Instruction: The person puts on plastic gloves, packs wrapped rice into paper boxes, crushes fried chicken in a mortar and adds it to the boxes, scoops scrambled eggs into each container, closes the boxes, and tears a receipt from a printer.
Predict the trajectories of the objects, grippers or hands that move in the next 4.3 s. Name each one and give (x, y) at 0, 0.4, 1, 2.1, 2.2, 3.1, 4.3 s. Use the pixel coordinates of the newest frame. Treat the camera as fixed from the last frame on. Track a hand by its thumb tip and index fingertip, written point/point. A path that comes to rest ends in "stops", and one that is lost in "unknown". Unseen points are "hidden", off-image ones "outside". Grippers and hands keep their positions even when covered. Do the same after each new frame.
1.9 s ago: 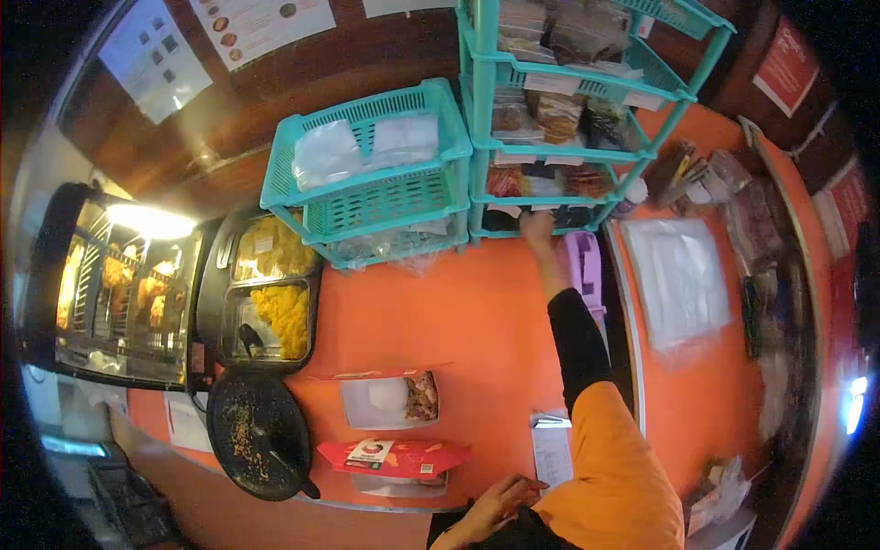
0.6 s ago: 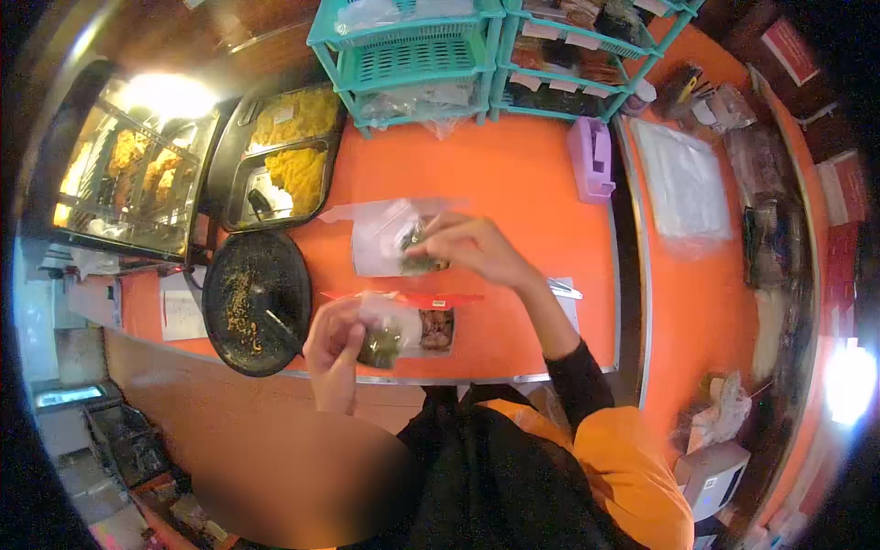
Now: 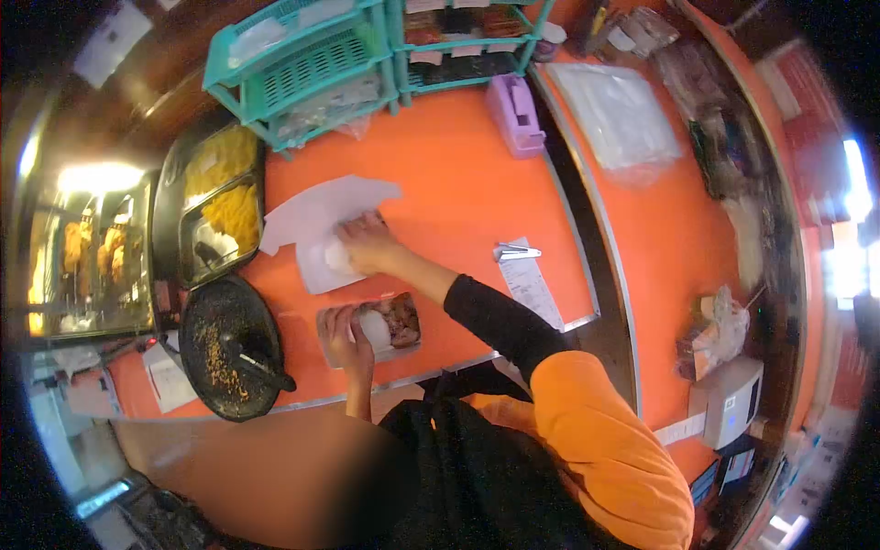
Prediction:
brown sauce packet: hidden hidden hidden outside outside (398, 107) (353, 260)
left hand: (351, 318)/(355, 305) (351, 322)/(352, 318) (362, 351)/(367, 345) (455, 348)/(455, 339) (446, 352)/(444, 343) (321, 292)/(306, 255) (323, 333)/(329, 323)
right hand: (354, 253)/(344, 236) (466, 240)/(463, 233) (540, 282)/(532, 249) outside outside (415, 51)/(416, 51) (353, 242)/(344, 230)

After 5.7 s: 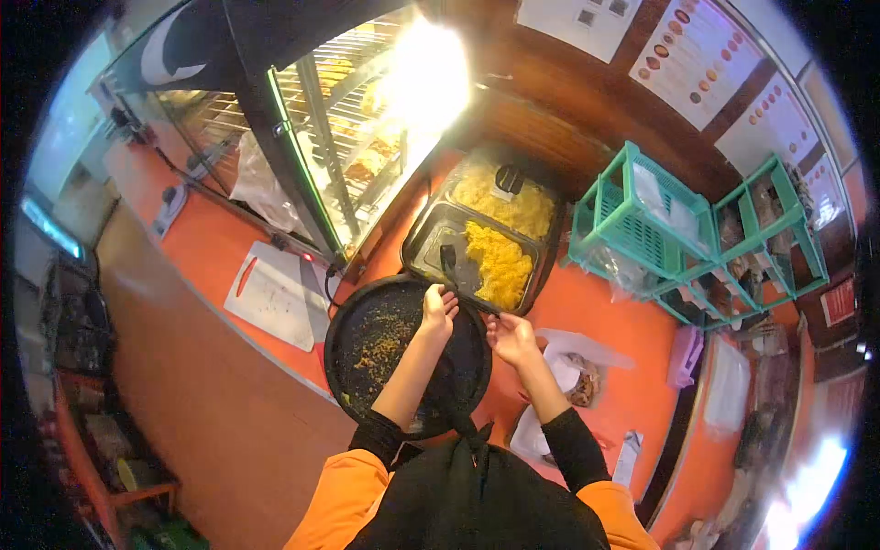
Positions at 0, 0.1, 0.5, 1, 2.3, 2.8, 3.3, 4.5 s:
black mesh food cover: (484, 230) (485, 229) (495, 200) (499, 194) (502, 195) (511, 195) (507, 193) (506, 189)
black serving scoop: (448, 258) (448, 258) hidden hidden (455, 263) (560, 359) (509, 320) (451, 272)
left hand: (439, 282)/(444, 285) (440, 280)/(443, 284) (454, 215)/(464, 222) (458, 206)/(468, 220) (461, 211)/(470, 226) (457, 212)/(465, 225) (461, 210)/(470, 223) (459, 209)/(473, 221)
right hand: (497, 314)/(487, 316) (502, 310)/(495, 311) (462, 263)/(469, 253) (469, 254)/(480, 244) (458, 255)/(459, 267) (567, 373)/(571, 356) (519, 343)/(516, 312) (456, 281)/(455, 273)

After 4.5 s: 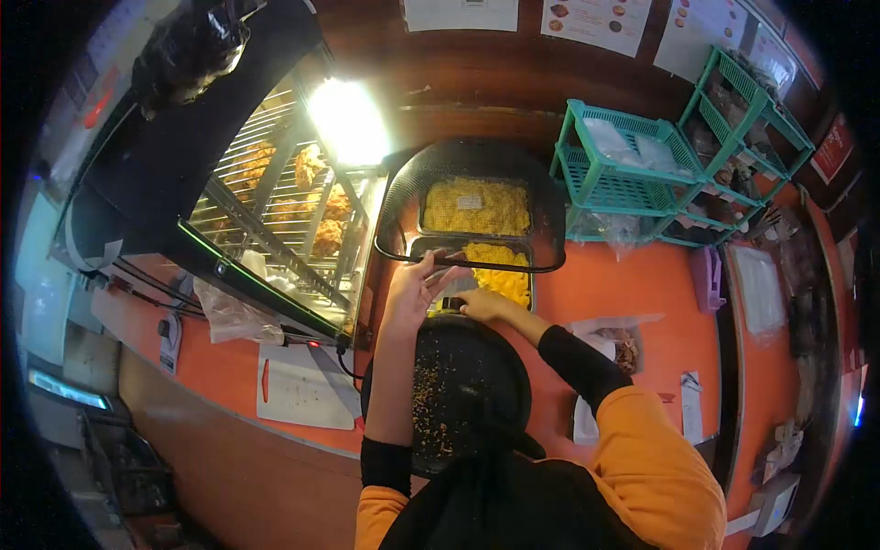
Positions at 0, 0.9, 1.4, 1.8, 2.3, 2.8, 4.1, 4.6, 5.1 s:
black mesh food cover: (470, 205) (485, 217) (487, 222) (488, 218) (487, 223) (488, 217) (479, 214) (472, 213) (469, 215)
black serving scoop: (452, 302) (598, 435) (610, 428) (580, 412) (592, 419) (637, 369) (494, 318) (478, 312) (464, 307)
right hand: (461, 309)/(457, 300) (613, 436)/(613, 445) (603, 445)/(621, 423) (576, 428)/(593, 406) (589, 437)/(593, 413) (649, 384)/(640, 355) (510, 326)/(495, 303) (432, 295)/(421, 286) (459, 288)/(434, 274)

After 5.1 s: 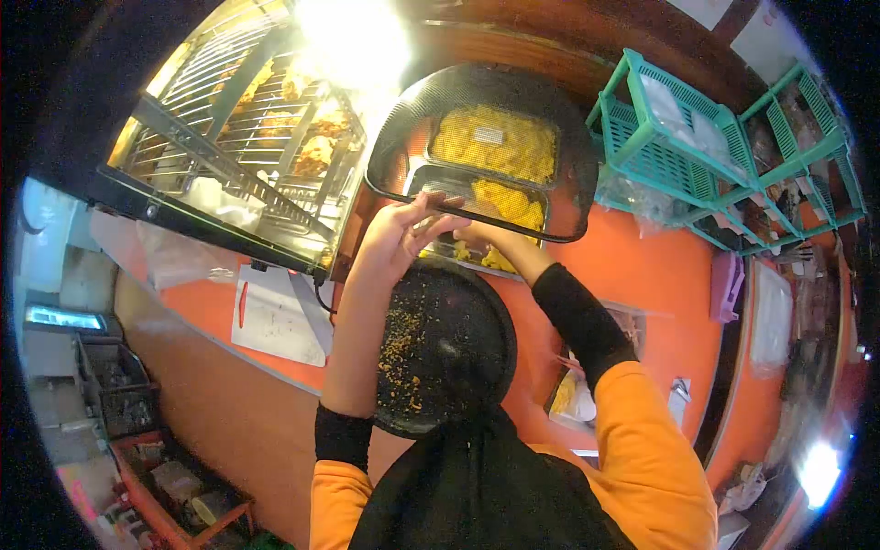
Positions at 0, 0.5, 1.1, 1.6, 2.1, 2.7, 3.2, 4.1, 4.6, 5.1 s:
black mesh food cover: (481, 151) (481, 151) (482, 149) (482, 143) (482, 144) (482, 152) (481, 150) (488, 155) (497, 163) (492, 188)
black serving scoop: (459, 251) (450, 244) (483, 241) (567, 310) (561, 316) (501, 259) (512, 254) (577, 378) (477, 238) (424, 231)
left hand: (422, 193)/(442, 199) (425, 194)/(447, 197) (425, 195)/(445, 196) (423, 192)/(446, 199) (426, 197)/(441, 200) (423, 197)/(441, 200) (423, 196)/(442, 198) (423, 221)/(433, 219) (429, 235)/(441, 226) (464, 303)/(462, 282)
right hand: (459, 230)/(433, 210) (459, 257)/(463, 246) (490, 237)/(495, 239) (589, 318)/(583, 324) (583, 343)/(580, 317) (507, 281)/(508, 258) (512, 254)/(507, 247) (574, 417)/(592, 394) (499, 303)/(511, 268) (635, 417)/(644, 398)

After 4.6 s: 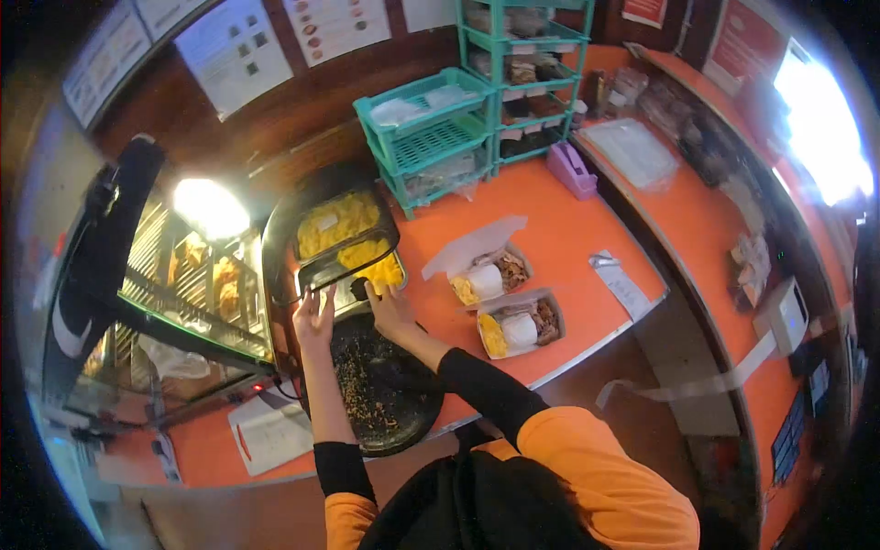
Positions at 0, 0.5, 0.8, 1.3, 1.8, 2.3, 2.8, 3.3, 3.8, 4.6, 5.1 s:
black mesh food cover: (330, 231) (347, 250) stops
black serving scoop: (360, 289) (324, 308) (324, 308) (324, 308) (324, 308) (324, 308) (324, 308) (324, 308) (324, 308) (324, 308) hidden
left hand: (305, 291)/(311, 283) (345, 313)/(342, 306) (516, 340)/(498, 319) (470, 328)/(478, 334) (495, 329)/(496, 332) (490, 318)/(496, 321) (495, 330)/(496, 330) (538, 340)/(527, 304) (500, 343)/(494, 341) (544, 362)/(540, 308) (544, 356)/(542, 310)
right hand: (382, 306)/(370, 279) (551, 299)/(541, 281) (554, 361)/(545, 335) (567, 317)/(564, 307) (568, 314)/(560, 322) (564, 316)/(565, 321) (554, 333)/(549, 333) (556, 349)/(558, 309) (560, 331)/(570, 303) (554, 357)/(548, 311) (548, 357)/(544, 314)

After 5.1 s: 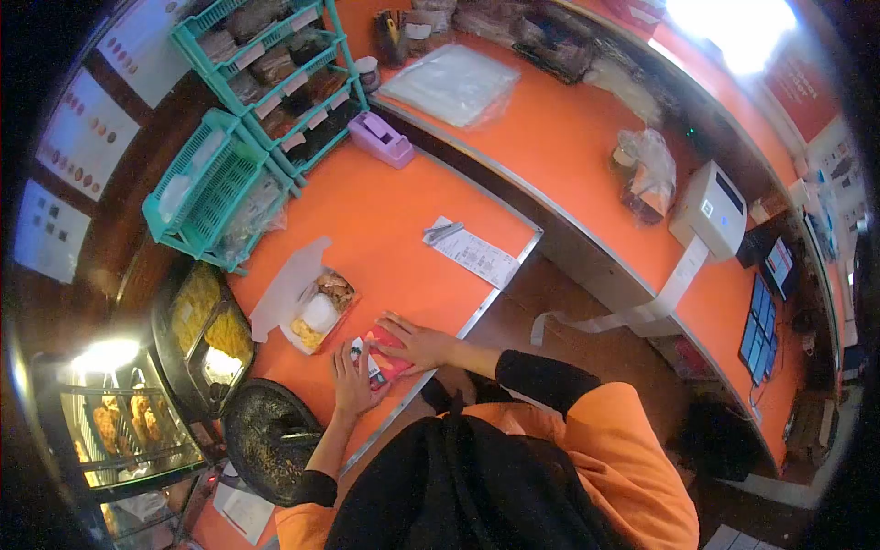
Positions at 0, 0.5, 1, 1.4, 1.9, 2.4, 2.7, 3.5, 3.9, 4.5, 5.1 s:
long printed receipt strip: (659, 307) (659, 307) (659, 307) (659, 307) (659, 307) (659, 307) (655, 309) (666, 306) (659, 313) (646, 326) (652, 307)
left hand: (393, 379)/(366, 338) (386, 386)/(365, 343) (398, 386)/(377, 345) (409, 376)/(403, 339) (500, 281)/(456, 240) (499, 284)/(451, 242) (495, 286)/(453, 244) (686, 291)/(689, 279) (648, 354)/(651, 342) (593, 409)/(601, 393) (598, 375)/(604, 361)
right hand: (398, 378)/(371, 341) (396, 379)/(371, 343) (407, 379)/(382, 346) (464, 341)/(456, 323) (509, 267)/(511, 250) (545, 293)/(547, 275) (644, 319)/(659, 324) (578, 412)/(577, 405) (584, 416)/(580, 412) (564, 432)/(565, 424) (723, 375)/(714, 387)

